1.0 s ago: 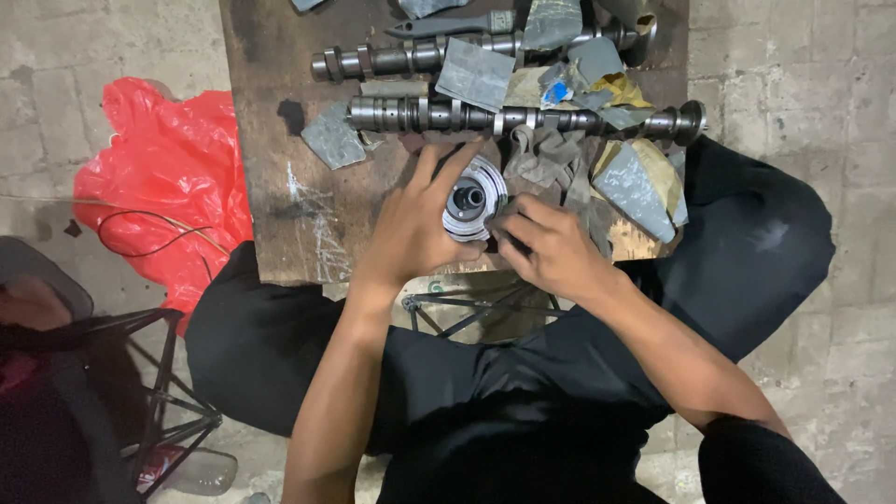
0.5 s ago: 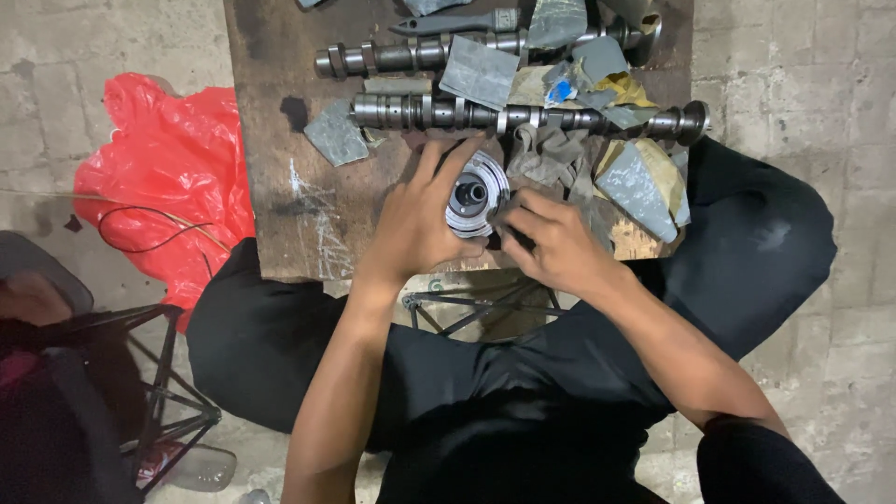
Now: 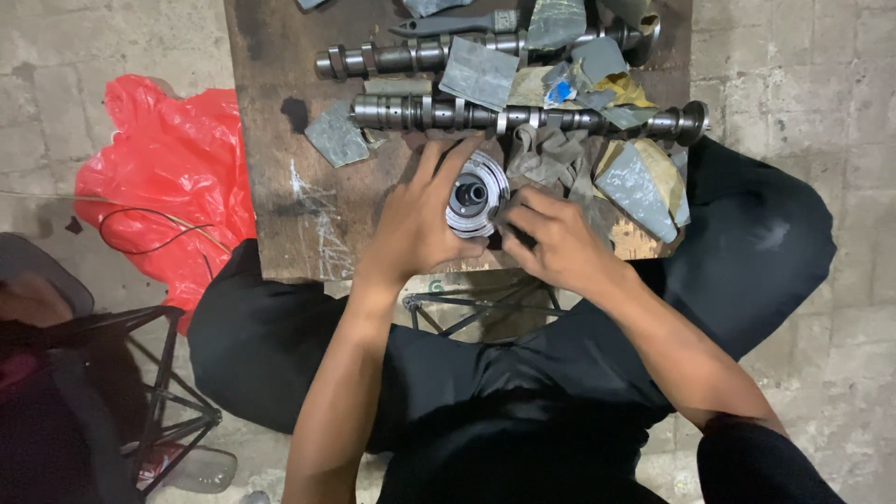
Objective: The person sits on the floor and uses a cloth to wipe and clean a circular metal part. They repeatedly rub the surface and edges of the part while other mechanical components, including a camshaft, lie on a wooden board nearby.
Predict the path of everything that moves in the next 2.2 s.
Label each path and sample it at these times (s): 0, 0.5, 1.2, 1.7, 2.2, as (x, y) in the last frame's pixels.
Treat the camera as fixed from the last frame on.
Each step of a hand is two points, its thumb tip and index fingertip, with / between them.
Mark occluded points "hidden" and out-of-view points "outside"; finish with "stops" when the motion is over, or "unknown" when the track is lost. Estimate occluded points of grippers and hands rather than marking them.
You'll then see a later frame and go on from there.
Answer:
grey cloth rag: (554, 165) (554, 158) (508, 217) (509, 210) (520, 197)
small dark sandpaper piece: (503, 214) (577, 184) hidden hidden hidden
left hand: (485, 253)/(483, 138) (482, 253)/(482, 136) (487, 251)/(481, 136) (479, 254)/(476, 132) (473, 248)/(471, 122)
right hand: (504, 226)/(510, 229) (550, 165)/(556, 165) (516, 252)/(515, 254) (517, 251)/(524, 253) (522, 229)/(528, 225)

